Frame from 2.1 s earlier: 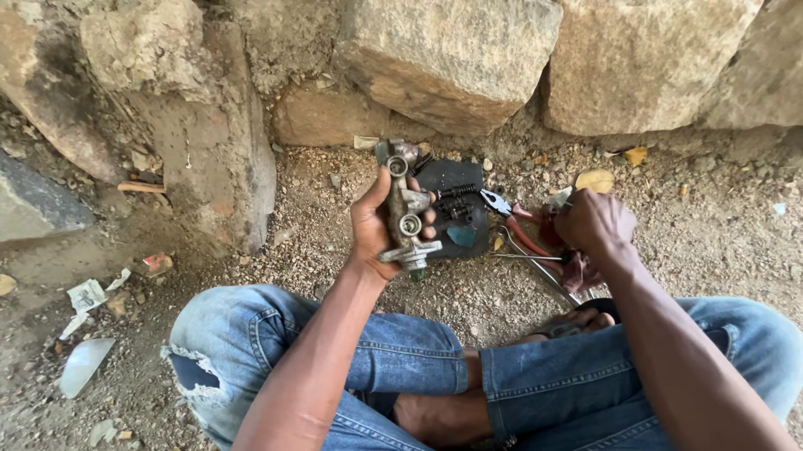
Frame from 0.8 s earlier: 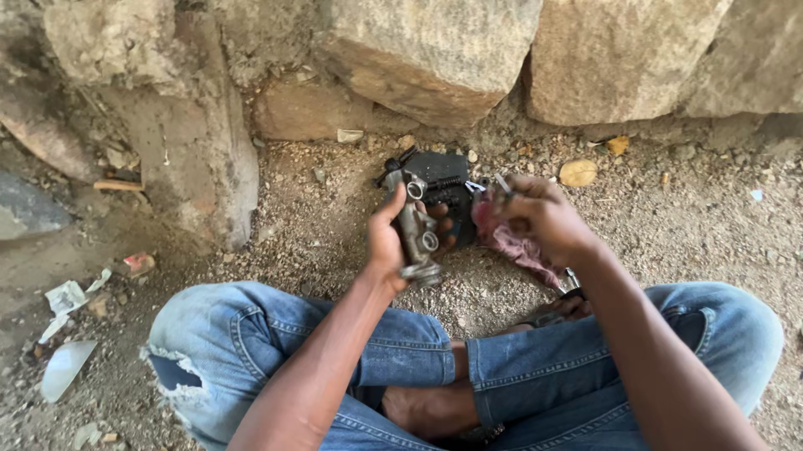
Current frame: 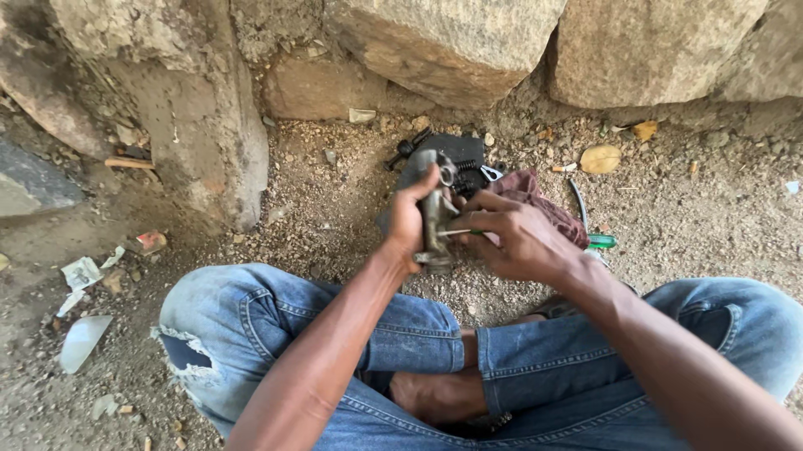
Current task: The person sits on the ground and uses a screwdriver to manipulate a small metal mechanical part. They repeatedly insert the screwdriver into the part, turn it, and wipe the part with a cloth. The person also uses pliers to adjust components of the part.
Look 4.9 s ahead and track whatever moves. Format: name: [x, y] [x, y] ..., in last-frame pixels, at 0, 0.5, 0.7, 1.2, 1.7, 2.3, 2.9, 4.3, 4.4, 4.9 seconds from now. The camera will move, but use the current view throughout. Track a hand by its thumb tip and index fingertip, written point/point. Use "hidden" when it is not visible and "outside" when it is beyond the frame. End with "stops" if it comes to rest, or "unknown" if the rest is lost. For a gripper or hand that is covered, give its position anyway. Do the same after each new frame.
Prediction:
metal brake master cylinder: [434, 213] [445, 209] [444, 202] [439, 206] [436, 195] [428, 170] [420, 186] [442, 188] [441, 186] [397, 183]
small green-handled screwdriver: [472, 231] [484, 229] [491, 222] [482, 225] [477, 218] [489, 207] [504, 194] [476, 231] [469, 221] [543, 193]
maroon cloth rag: [540, 210] [550, 204] [549, 199] [537, 199] [532, 229] [464, 271] [479, 260] [462, 273] [455, 274] [493, 259]
left hand: [431, 167]/[452, 183] [452, 169]/[466, 183] [451, 161]/[464, 174] [449, 169]/[461, 184] [451, 173]/[457, 164] [433, 169]/[441, 157] [398, 135]/[424, 151] [451, 184]/[460, 174] [452, 193]/[460, 172] [365, 135]/[407, 138]
right hand: [467, 243]/[452, 230] [470, 239]/[466, 224] [472, 230]/[470, 218] [464, 239]/[466, 222] [462, 231]/[467, 229] [482, 216]/[482, 220] [472, 212]/[470, 216] [453, 238]/[456, 254] [450, 231]/[445, 255] [518, 214]/[541, 214]

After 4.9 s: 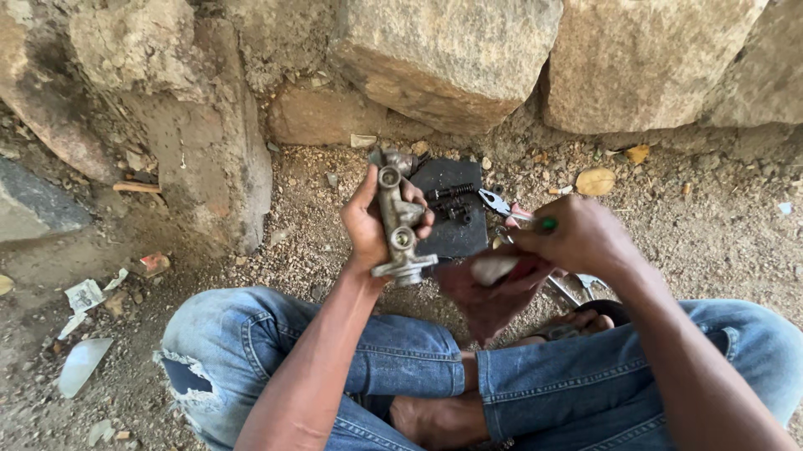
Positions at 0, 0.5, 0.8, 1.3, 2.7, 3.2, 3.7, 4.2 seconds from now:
metal brake master cylinder: [398, 215] [408, 231] [398, 234] [424, 247] [427, 245] [422, 240] [415, 234] [404, 232]
small green-handled screwdriver: [540, 223] [568, 205] [538, 213] [479, 238] [480, 244] [470, 240] hidden hidden
maroon cloth rag: [493, 288] [518, 269] [510, 277] [493, 295] [483, 295] [487, 296] [469, 299] [498, 295]
left hand: [367, 170]/[407, 172] [377, 176]/[439, 189] [384, 176]/[446, 204] [408, 195]/[455, 213] [416, 195]/[446, 199] [408, 189]/[444, 200] [388, 187]/[432, 181] [388, 176]/[462, 189]
right hand: [516, 243]/[538, 243] [545, 215]/[554, 206] [515, 225]/[511, 220] [459, 247]/[457, 235] [467, 251]/[460, 235] [463, 248]/[463, 232] [480, 236]/[485, 256] [511, 220]/[503, 209]

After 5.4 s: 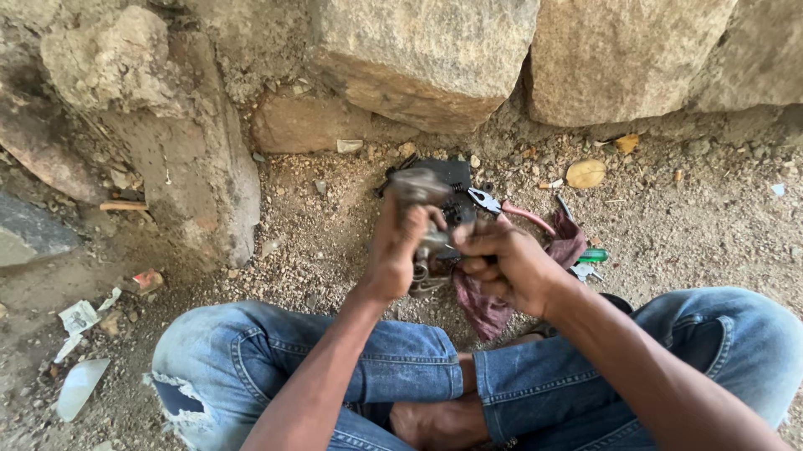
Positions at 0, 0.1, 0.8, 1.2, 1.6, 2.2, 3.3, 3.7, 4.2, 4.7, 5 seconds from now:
metal brake master cylinder: [423, 223] [431, 217] [444, 250] [428, 227] [427, 229] [423, 233] [424, 236] [381, 209] [393, 207] [381, 214] [385, 212]
small green-handled screwdriver: hidden hidden [490, 220] [483, 210] [477, 216] [482, 219] [459, 223] [512, 192] [513, 211] [506, 242] [502, 260]
left hand: [412, 211]/[424, 177] [420, 220]/[430, 181] [422, 206]/[442, 221] [404, 199]/[420, 211] [407, 199]/[421, 214] [406, 201]/[421, 217] [408, 206]/[420, 221] [364, 177]/[397, 177] [364, 187]/[413, 154] [350, 199]/[415, 155] [354, 197]/[421, 161]
right hand: [457, 243]/[457, 239] [457, 242]/[456, 238] [470, 220]/[470, 209] [465, 216]/[465, 198] [459, 220]/[456, 207] [461, 219]/[461, 216] [460, 216]/[456, 223] [516, 176]/[509, 194] [520, 214]/[511, 211] [502, 264]/[500, 240] [503, 266]/[499, 251]

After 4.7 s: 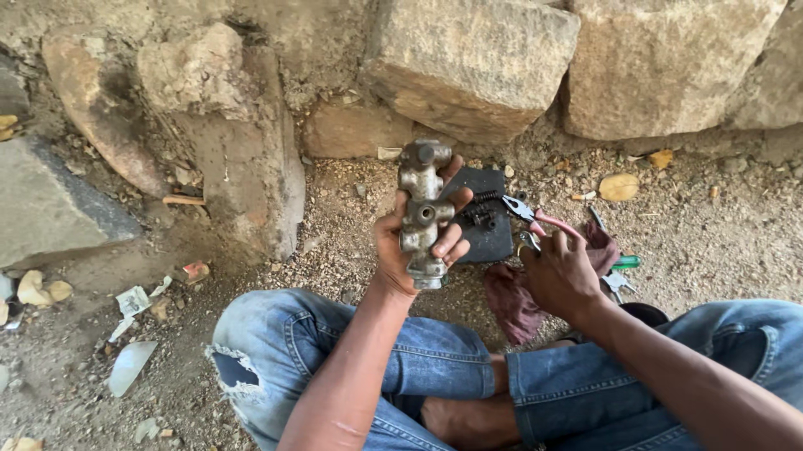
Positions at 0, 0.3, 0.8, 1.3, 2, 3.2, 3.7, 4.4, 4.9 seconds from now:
metal brake master cylinder: [423, 214] [427, 212] [484, 247] [482, 253] [474, 246] [473, 240] [481, 249] stops
small green-handled screwdriver: [537, 251] [532, 269] [563, 249] [565, 245] [537, 262] [549, 235] [528, 254] [520, 237] [519, 242]
maroon cloth rag: [517, 298] [524, 298] [539, 263] [532, 267] [519, 270] [527, 265] [518, 273] stops
left hand: [396, 198]/[457, 161] [400, 196]/[463, 166] [471, 219]/[507, 227] [472, 226]/[507, 229] [454, 220]/[499, 220] [471, 227]/[485, 225] [484, 267]/[491, 246] [491, 254]/[492, 241] [488, 259]/[486, 245]
right hand: [532, 273]/[530, 250] [534, 275]/[530, 260] [567, 259]/[557, 252] [549, 264]/[536, 239] [520, 264]/[519, 248] [524, 246]/[516, 240] [497, 249]/[500, 235] [535, 249]/[519, 232] [517, 264]/[506, 245]

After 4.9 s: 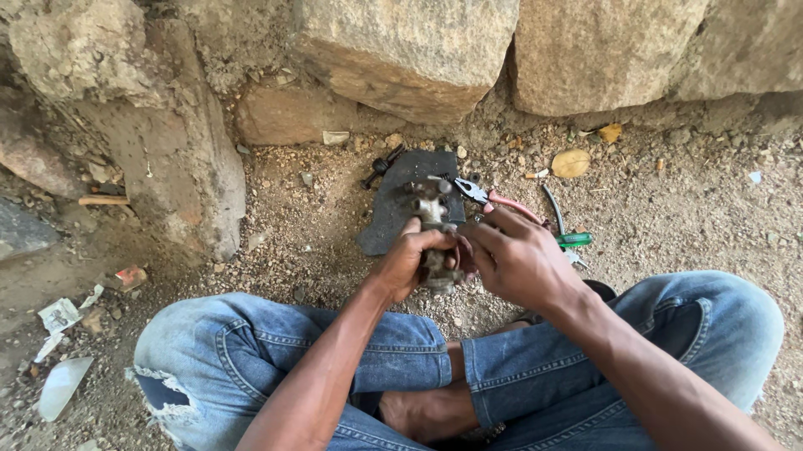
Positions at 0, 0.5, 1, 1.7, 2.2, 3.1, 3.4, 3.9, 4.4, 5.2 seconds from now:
metal brake master cylinder: [434, 232] [423, 231] [427, 233] [432, 234] [423, 214] [430, 214] [416, 202] [430, 209] [428, 201] [411, 233]
small green-handled screwdriver: [474, 223] [473, 228] [467, 232] [483, 248] [467, 243] [472, 229] [474, 224] [474, 228] [474, 233] [475, 243]
maroon cloth rag: [465, 256] [468, 253] [464, 251] [458, 256] [449, 256] [439, 247] [445, 238] [442, 245] [450, 244] [450, 237]
left hand: [445, 241]/[443, 227] [425, 232]/[441, 225] [425, 225]/[440, 211] [443, 241]/[463, 231] [415, 207]/[429, 184] [412, 234]/[428, 205] [385, 196]/[384, 184] [419, 236]/[430, 195] [405, 240]/[404, 173] [402, 238]/[410, 195]
right hand: [472, 246]/[461, 227] [485, 233]/[474, 223] [475, 236]/[468, 223] [467, 252]/[454, 234] [454, 245]/[451, 233] [461, 238]/[453, 241] [462, 225]/[455, 229] [458, 233]/[460, 238] [463, 234]/[464, 239] [463, 245]/[458, 243]

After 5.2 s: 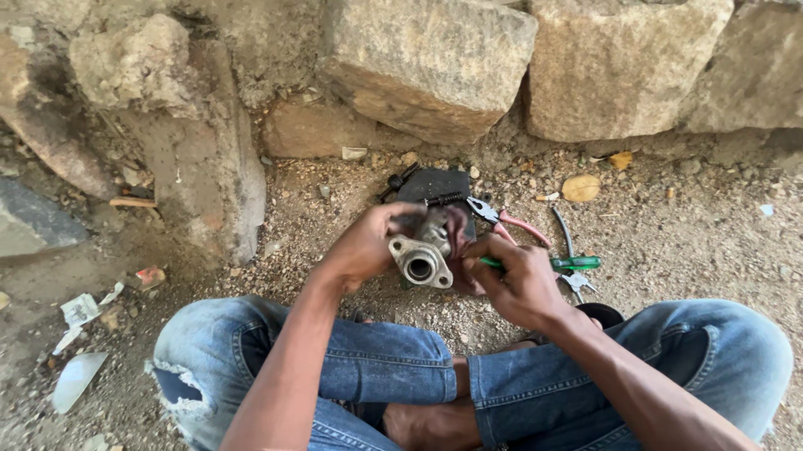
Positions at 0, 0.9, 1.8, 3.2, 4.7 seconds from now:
metal brake master cylinder: [424, 248] [453, 218] [445, 221] [410, 242] [361, 199]
maroon cloth rag: [463, 253] [472, 246] [480, 227] [449, 309] [459, 267]
left hand: [416, 253]/[425, 211] [420, 244]/[422, 198] [426, 242]/[420, 255] [421, 207]/[422, 224] [349, 198]/[368, 158]
right hand: [476, 262]/[471, 260] [494, 241]/[496, 253] [482, 255]/[496, 259] [484, 255]/[470, 253] [510, 244]/[504, 249]

